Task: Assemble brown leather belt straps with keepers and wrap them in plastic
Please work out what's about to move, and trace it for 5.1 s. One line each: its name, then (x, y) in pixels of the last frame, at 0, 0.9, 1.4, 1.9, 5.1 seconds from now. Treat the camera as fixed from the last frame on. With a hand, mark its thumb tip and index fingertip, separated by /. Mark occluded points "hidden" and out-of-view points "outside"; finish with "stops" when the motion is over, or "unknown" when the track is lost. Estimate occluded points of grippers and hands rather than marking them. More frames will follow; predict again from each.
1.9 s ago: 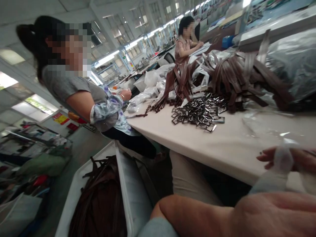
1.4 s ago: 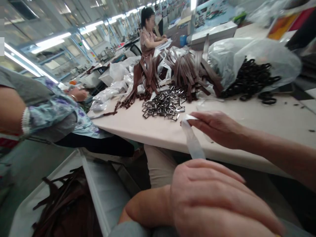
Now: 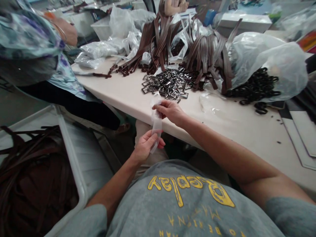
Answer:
translucent plastic sleeve: (157, 125) (142, 129) (154, 134) (165, 138) (147, 129)
right hand: (151, 107)/(153, 110) (142, 127)/(145, 127) (159, 118)/(154, 108) (181, 105)/(185, 96) unknown

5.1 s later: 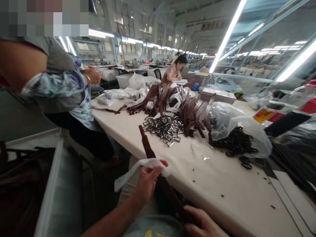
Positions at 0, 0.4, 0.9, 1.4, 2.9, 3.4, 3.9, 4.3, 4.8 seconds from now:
translucent plastic sleeve: (138, 167) (131, 158) (131, 170) (129, 165) hidden (130, 170) (132, 173) (135, 172) (138, 173)
long brown leather strap: hidden (153, 178) (157, 184) (152, 185) hidden (153, 188) (157, 193) (159, 194) (148, 190)
short brown leather strap: hidden hidden hidden hidden hidden hidden hidden (189, 183) (159, 200)
left hand: (160, 166)/(162, 164) (137, 160)/(138, 159) (142, 165)/(142, 167) (135, 162)/(135, 164) unknown

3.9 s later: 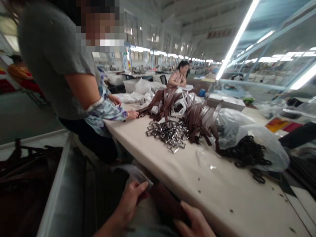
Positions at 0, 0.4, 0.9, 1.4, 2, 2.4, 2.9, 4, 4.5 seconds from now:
translucent plastic sleeve: (136, 174) (139, 174) (142, 175) (144, 204) (151, 195) (169, 221) outside (181, 221) hidden
long brown leather strap: (160, 197) (163, 198) (152, 193) (144, 204) (148, 174) (164, 201) (161, 187) (172, 188) (174, 199)
short brown leather strap: hidden (195, 190) (163, 205) (161, 199) (160, 194) (190, 173) (164, 198) (182, 193) (171, 214)
left hand: (150, 180)/(149, 182) (150, 181)/(148, 183) (152, 187)/(157, 183) (122, 156)/(125, 153) (152, 169)/(154, 167) (166, 188)/(168, 187) (163, 191)/(165, 181) (174, 190)/(173, 189) (175, 193)/(167, 199)

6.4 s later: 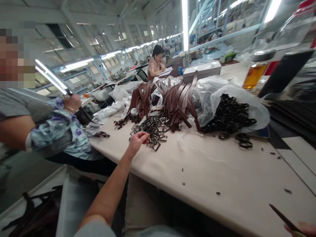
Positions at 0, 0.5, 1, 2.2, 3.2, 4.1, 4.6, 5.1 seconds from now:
long brown leather strap: hidden hidden (205, 195) (186, 203) (168, 193) (174, 207) (167, 194) (168, 198)
short brown leather strap: hidden hidden (213, 215) (185, 220) (185, 214) (210, 224) (178, 225) (173, 226)
small brown keeper loop: hidden (167, 119) (170, 156) hidden hidden hidden hidden hidden
left hand: (151, 133)/(149, 136) (168, 123)/(170, 122) (169, 156)/(170, 151) unknown

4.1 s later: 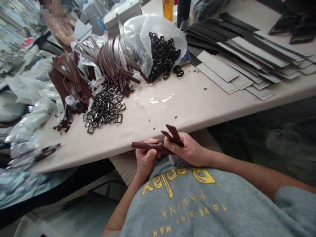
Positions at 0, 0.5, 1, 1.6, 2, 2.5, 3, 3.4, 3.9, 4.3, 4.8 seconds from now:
translucent plastic sleeve: (175, 160) hidden hidden hidden (167, 159) (134, 154) (144, 169) (163, 152) (173, 158) (168, 165) (170, 136)
long brown leather strap: (151, 147) (143, 144) (145, 146) (144, 137) (142, 146) (117, 159) (136, 172) (165, 131) (178, 123) (146, 137) (150, 136)
short brown leather strap: (174, 135) (159, 155) (157, 159) (161, 150) (159, 140) (208, 103) (216, 112) (196, 103) hidden (138, 129) (180, 126)
left hand: (155, 150)/(157, 142) (155, 149)/(152, 143) (160, 149)/(159, 144) (156, 144)/(155, 139) (139, 145)/(142, 140) (51, 174)/(65, 160) (116, 158)/(111, 141) (162, 143)/(170, 144) (175, 135)/(180, 134) (156, 140)/(156, 149) (123, 139)/(122, 136)
right hand: (164, 143)/(171, 151) (159, 153)/(161, 151) (165, 148)/(167, 154) (162, 150)/(170, 154) (155, 149)/(153, 151) (191, 113)/(187, 118) (168, 143)/(169, 138) (168, 130)/(164, 125) (165, 111)/(171, 112) (133, 132)/(140, 135) (173, 134)/(170, 130)

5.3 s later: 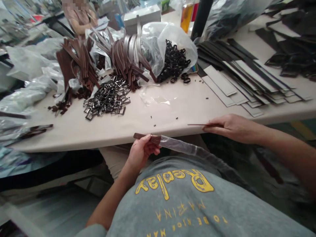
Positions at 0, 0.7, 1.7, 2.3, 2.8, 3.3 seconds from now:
translucent plastic sleeve: (202, 154) (206, 161) (206, 160) hidden hidden hidden
long brown leather strap: (197, 151) (165, 146) (170, 147) (155, 140) (156, 143) (161, 146)
short brown leather strap: (203, 125) (178, 139) (186, 132) (155, 148) (156, 156) (157, 157)
left hand: (152, 135)/(157, 140) (150, 139)/(148, 144) (157, 145)/(155, 135) (160, 139)/(160, 145) (161, 147)/(159, 145) (159, 149)/(161, 147)
right hand: (199, 127)/(199, 129) (176, 149)/(182, 153) (179, 142)/(176, 140) (168, 141)/(160, 139) (167, 143)/(164, 149) (169, 147)/(166, 151)

